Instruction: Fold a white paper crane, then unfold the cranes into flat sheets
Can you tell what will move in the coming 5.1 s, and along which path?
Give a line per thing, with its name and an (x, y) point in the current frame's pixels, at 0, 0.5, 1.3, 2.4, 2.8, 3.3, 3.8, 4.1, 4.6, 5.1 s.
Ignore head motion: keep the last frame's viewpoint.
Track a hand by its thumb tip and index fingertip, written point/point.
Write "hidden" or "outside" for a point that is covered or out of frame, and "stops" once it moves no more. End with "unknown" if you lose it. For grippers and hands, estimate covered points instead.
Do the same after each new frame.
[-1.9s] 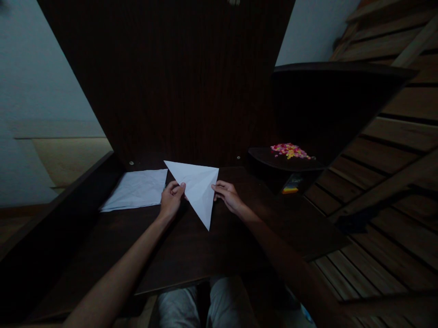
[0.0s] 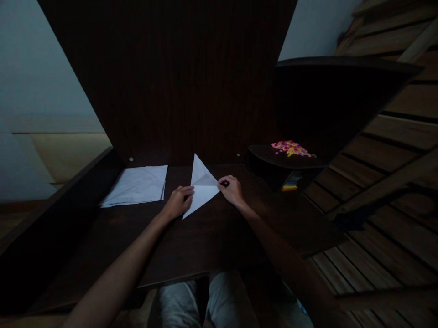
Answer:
white origami paper: (201, 187) (201, 191) (203, 190) (204, 197) stops
left hand: (193, 197)/(197, 195) (193, 196)/(197, 191) (194, 192)/(197, 185) (197, 201)/(200, 185) (196, 196)/(201, 189) (194, 196)/(201, 186) (200, 206)/(205, 196) (200, 202)/(203, 192) unknown
right hand: (219, 185)/(218, 185) (212, 194)/(208, 191) (204, 207)/(202, 200) (213, 198)/(207, 200) (211, 190)/(206, 185) (215, 190)/(207, 187) (209, 200)/(206, 197) (204, 205)/(200, 192) (202, 202)/(201, 188) (206, 194)/(206, 182)

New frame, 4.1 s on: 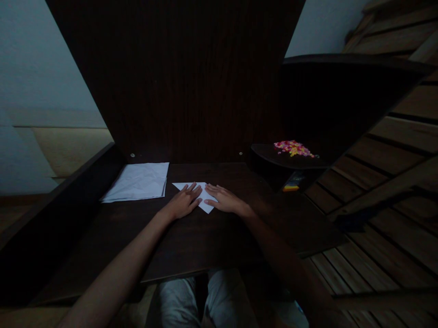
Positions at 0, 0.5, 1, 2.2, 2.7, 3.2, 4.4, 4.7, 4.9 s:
white origami paper: (203, 195) (203, 194) (204, 195) (188, 173) (202, 187) (196, 188) (200, 188) stops
right hand: (204, 203)/(201, 190) (203, 200)/(202, 186) (207, 192)/(207, 180) (207, 183)/(207, 177) (211, 186)/(213, 189) (221, 180)/(220, 180) (214, 192)/(212, 187) stops

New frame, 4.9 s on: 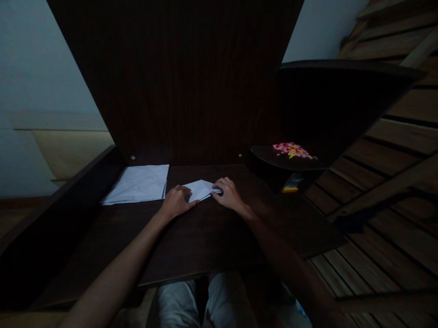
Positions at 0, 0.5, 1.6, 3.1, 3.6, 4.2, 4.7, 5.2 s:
left hand: (199, 201)/(192, 195) (199, 202)/(195, 197) (205, 208)/(204, 196) (200, 201)/(202, 195) (201, 203)/(196, 181) (196, 200)/(199, 191) (201, 205)/(200, 191) (200, 202)/(199, 190)
right hand: (213, 192)/(212, 190) (214, 187)/(214, 188) (213, 191)/(214, 191) (210, 197)/(207, 186) (203, 210)/(198, 198) (223, 183)/(220, 188) (205, 206)/(202, 190) (203, 206)/(199, 192)

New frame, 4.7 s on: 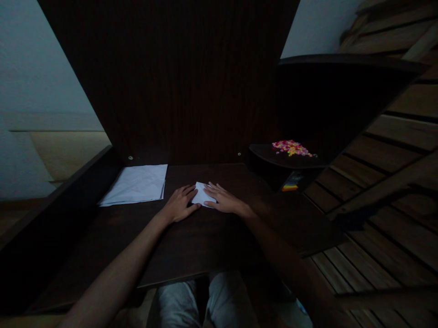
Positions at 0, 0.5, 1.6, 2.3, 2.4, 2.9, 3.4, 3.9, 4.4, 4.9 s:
left hand: (200, 205)/(199, 191) (200, 201)/(198, 189) (199, 202)/(198, 186) (199, 192)/(199, 192) (199, 193)/(199, 193) (194, 187)/(192, 182) (198, 199)/(202, 196) (206, 204)/(200, 195) (201, 204)/(199, 192) (197, 203)/(203, 201)
right hand: (204, 205)/(201, 189) (202, 206)/(198, 191) (204, 206)/(203, 186) (210, 189)/(211, 178) (210, 188)/(211, 178) (211, 188)/(213, 179) (211, 192)/(211, 187) (217, 194)/(208, 189) (210, 198)/(206, 190) (216, 197)/(206, 195)

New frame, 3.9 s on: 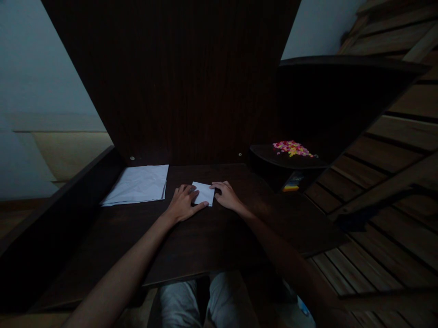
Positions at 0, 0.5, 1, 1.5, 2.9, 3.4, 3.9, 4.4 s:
left hand: (207, 204)/(200, 195) (202, 204)/(200, 192) (198, 204)/(204, 201) (191, 205)/(203, 207) (201, 200)/(202, 194) (200, 205)/(200, 200) stops
right hand: (218, 194)/(209, 189) (211, 198)/(206, 191) (217, 198)/(207, 195) (213, 194)/(208, 186) (216, 195)/(208, 193) (215, 196)/(205, 193) (211, 201)/(206, 197) (213, 205)/(209, 198)

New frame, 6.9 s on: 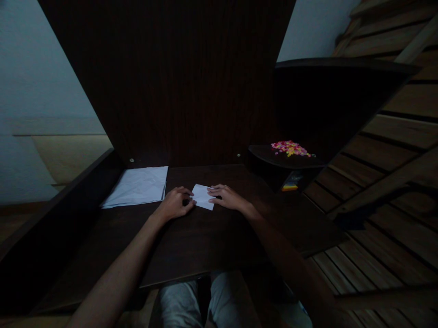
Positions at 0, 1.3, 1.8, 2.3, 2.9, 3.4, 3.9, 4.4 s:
white origami paper: (203, 196) (205, 200) (204, 201) (202, 183) (203, 189) (204, 200) (205, 201) (206, 195)
left hand: (194, 202)/(193, 203) (198, 200)/(201, 198) (198, 200)/(200, 201) (194, 189)/(194, 191) (194, 186)/(194, 197) (196, 193)/(197, 189) (199, 192)/(199, 190) (194, 196)/(198, 192)
right hand: (210, 203)/(205, 195) (210, 199)/(206, 186) (207, 196)/(205, 195) (213, 185)/(212, 174) (210, 188)/(210, 191) (210, 193)/(208, 186) (212, 192)/(207, 190) (212, 189)/(211, 187)

